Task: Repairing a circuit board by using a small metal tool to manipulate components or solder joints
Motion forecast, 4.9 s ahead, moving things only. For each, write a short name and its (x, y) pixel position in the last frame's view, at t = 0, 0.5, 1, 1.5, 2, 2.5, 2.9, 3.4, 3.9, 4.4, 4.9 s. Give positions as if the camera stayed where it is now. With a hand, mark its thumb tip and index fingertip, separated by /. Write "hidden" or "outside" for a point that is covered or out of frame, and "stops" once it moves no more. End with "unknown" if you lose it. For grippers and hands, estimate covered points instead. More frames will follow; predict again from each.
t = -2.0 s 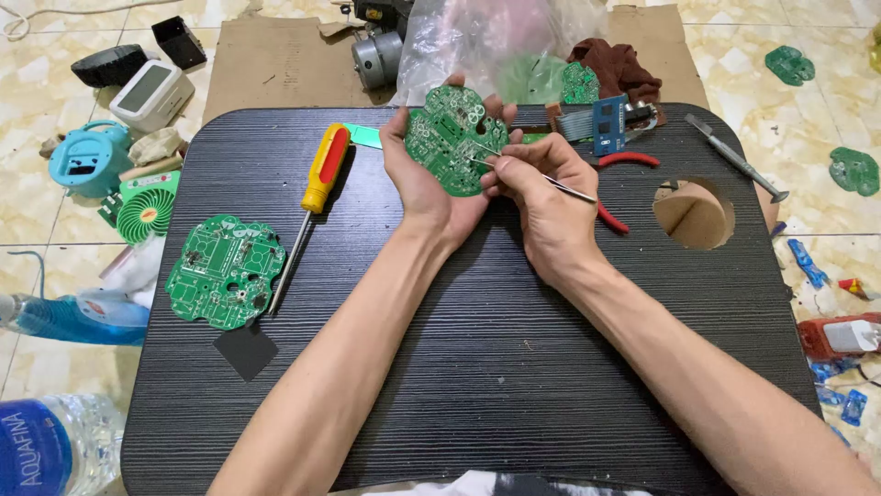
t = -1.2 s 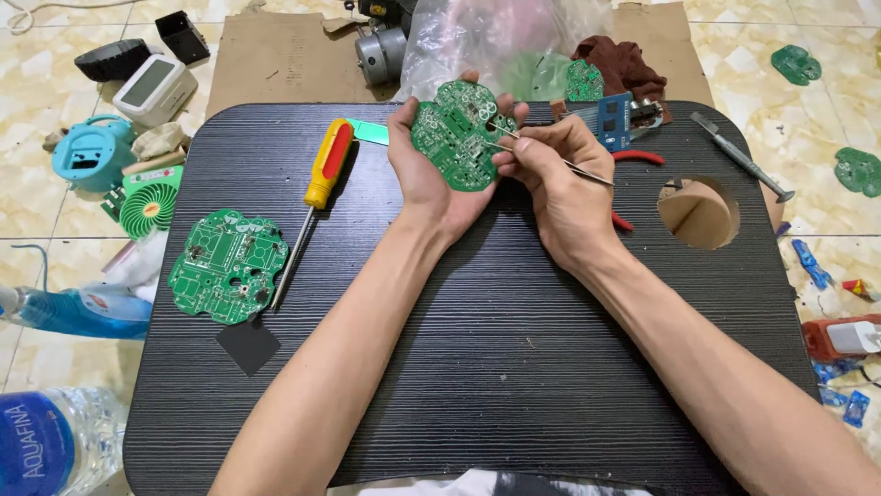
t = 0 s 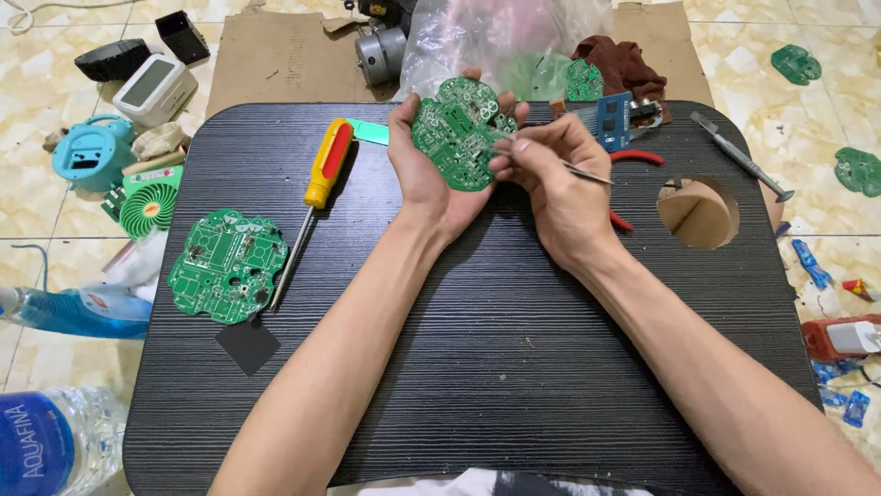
green flower-shaped circuit board: (463, 132) (463, 133) (464, 136) (463, 135) (464, 133) (478, 140) (492, 132) (487, 144) stops
left hand: (417, 93)/(474, 73) (418, 92)/(477, 77) (423, 91)/(485, 78) (424, 88)/(488, 77) (432, 83)/(495, 80) (448, 86)/(498, 78) (463, 96)/(520, 79) (462, 84)/(525, 98) (465, 86)/(520, 103) stops
right hand: (514, 142)/(524, 144) (505, 157)/(511, 154) (511, 150)/(524, 151) (510, 149)/(524, 150) (507, 152)/(524, 150) (514, 154)/(519, 149) (520, 151)/(529, 148) (524, 149)/(528, 146) (512, 154)/(524, 155) stops

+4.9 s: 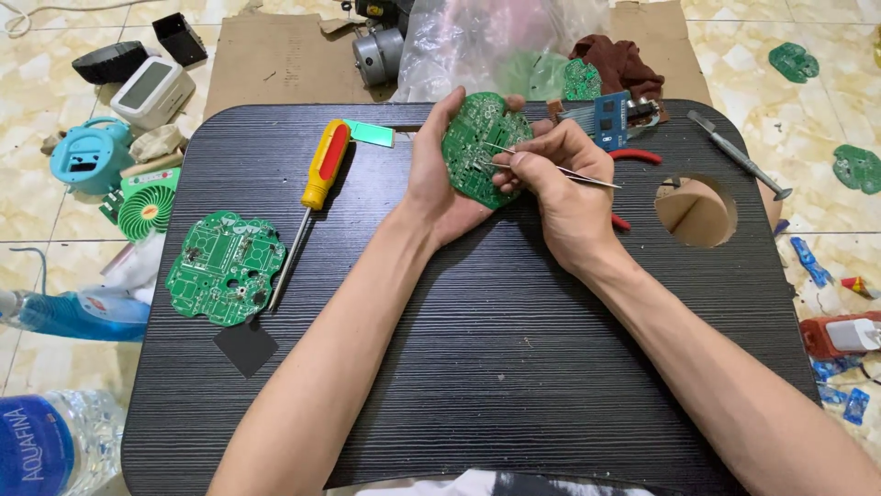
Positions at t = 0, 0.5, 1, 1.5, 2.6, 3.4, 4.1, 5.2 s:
metal tweezers: (553, 169) (551, 171) (558, 158) (556, 163) (525, 183) (513, 171) stops
left hand: (464, 89)/(518, 107) (467, 90)/(519, 110) (464, 88)/(522, 106) (461, 90)/(516, 104) (455, 87)/(500, 64) (467, 86)/(518, 76) (472, 91)/(522, 79) (468, 102)/(515, 85)
right hand: (514, 156)/(526, 159) (499, 162)/(515, 160) (513, 143)/(524, 146) (515, 145)/(525, 153) (526, 158)/(499, 144) (501, 160)/(506, 174) (505, 161)/(518, 171) (496, 159)/(516, 179)

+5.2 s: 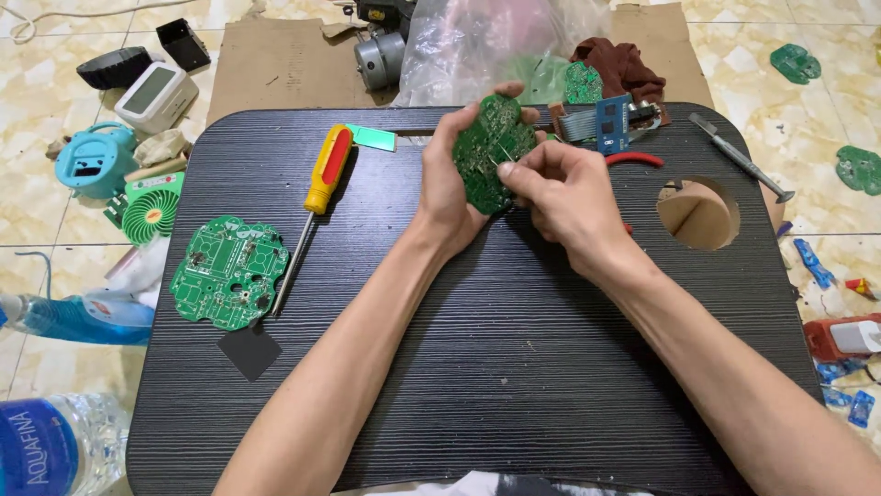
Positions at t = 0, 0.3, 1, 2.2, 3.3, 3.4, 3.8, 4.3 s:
green flower-shaped circuit board: (493, 152) (492, 151) (484, 145) (484, 148) (439, 120) (434, 116) (463, 134) (470, 138)
metal tweezers: (518, 176) (520, 189) (530, 179) (533, 195) (535, 212) (536, 202) (558, 177) (544, 176)
left hand: (474, 108)/(520, 90) (471, 105)/(514, 89) (445, 109)/(497, 93) (432, 95)/(507, 95) (380, 85)/(440, 65) (372, 86)/(431, 64) (402, 96)/(469, 85) (416, 91)/(481, 91)
right hand: (501, 164)/(522, 185) (500, 164)/(516, 180) (514, 161)/(529, 172) (515, 178)/(512, 173) (510, 166)/(489, 201) (505, 153)/(498, 177) (557, 124)/(549, 151) (532, 169)/(544, 169)

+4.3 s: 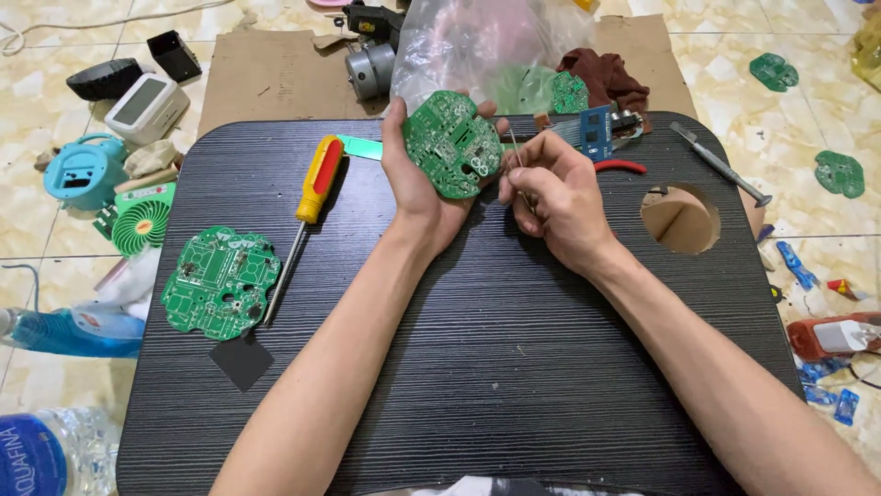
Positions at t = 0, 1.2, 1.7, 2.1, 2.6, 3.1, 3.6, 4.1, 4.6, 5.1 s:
metal tweezers: (523, 179) (516, 191) (510, 189) (506, 187) (502, 189) (493, 205) (491, 196) stops
left hand: (399, 99)/(461, 98) (402, 103)/(464, 106) (408, 101)/(467, 109) (402, 100)/(467, 106) (400, 100)/(461, 105) (406, 105)/(464, 95) (411, 103)/(468, 96) (405, 105)/(465, 90) (410, 104)/(472, 91) (419, 108)/(477, 100)
right hand: (512, 172)/(523, 173) (497, 171)/(507, 176) (492, 172)/(500, 180) (490, 175)/(497, 181) (484, 178)/(495, 185) (474, 189)/(491, 202) (475, 177)/(492, 190) (479, 173)/(499, 188) (479, 175)/(494, 187) (476, 178)/(503, 187)

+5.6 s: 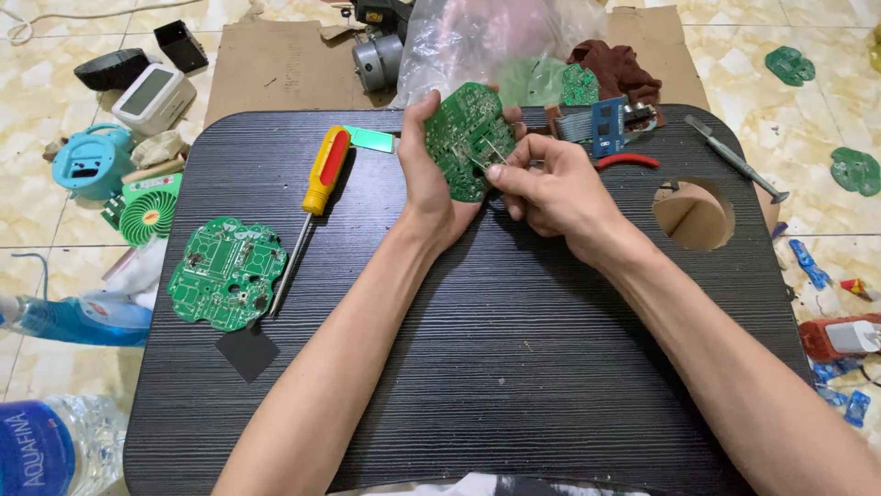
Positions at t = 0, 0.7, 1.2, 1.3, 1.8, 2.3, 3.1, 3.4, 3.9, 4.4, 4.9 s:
green flower-shaped circuit board: (468, 141) (463, 136) (471, 142) (474, 143) (475, 145) (475, 143) (483, 147) stops
metal tweezers: (507, 178) (521, 174) (523, 188) (521, 188) (513, 179) (514, 182) (516, 183) (511, 169) stops
left hand: (433, 96)/(493, 90) (425, 93)/(479, 83) (432, 92)/(487, 84) (434, 94)/(492, 84) (441, 96)/(497, 86) (444, 96)/(501, 79) (461, 104)/(512, 92) (451, 100)/(508, 93) (462, 104)/(513, 93) (456, 99)/(513, 94) (453, 102)/(508, 95)
right hand: (488, 168)/(513, 177) (505, 154)/(530, 168) (506, 167)/(521, 179) (505, 167)/(520, 179) (499, 161)/(516, 180) (499, 161)/(514, 181) (497, 164)/(523, 177) (488, 166)/(517, 179) (493, 164)/(520, 180) stops

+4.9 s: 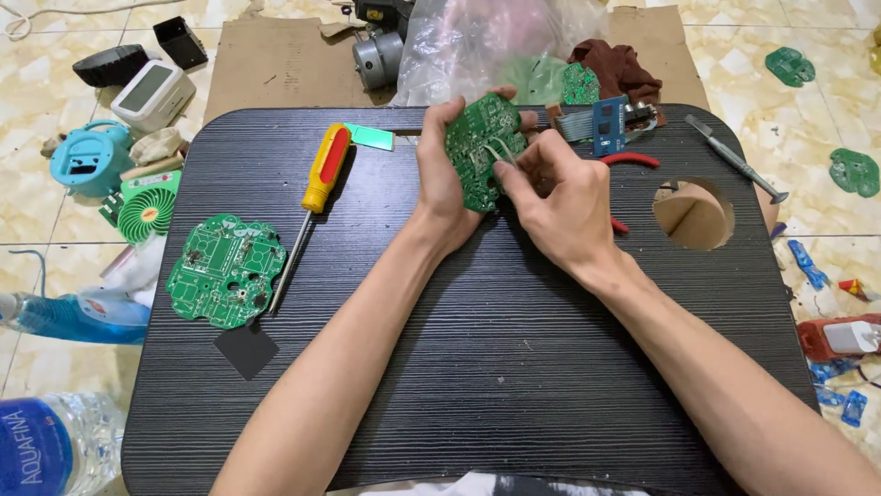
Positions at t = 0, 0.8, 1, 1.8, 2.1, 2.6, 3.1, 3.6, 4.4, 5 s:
metal tweezers: (513, 163) (515, 163) (514, 162) (513, 184) stops

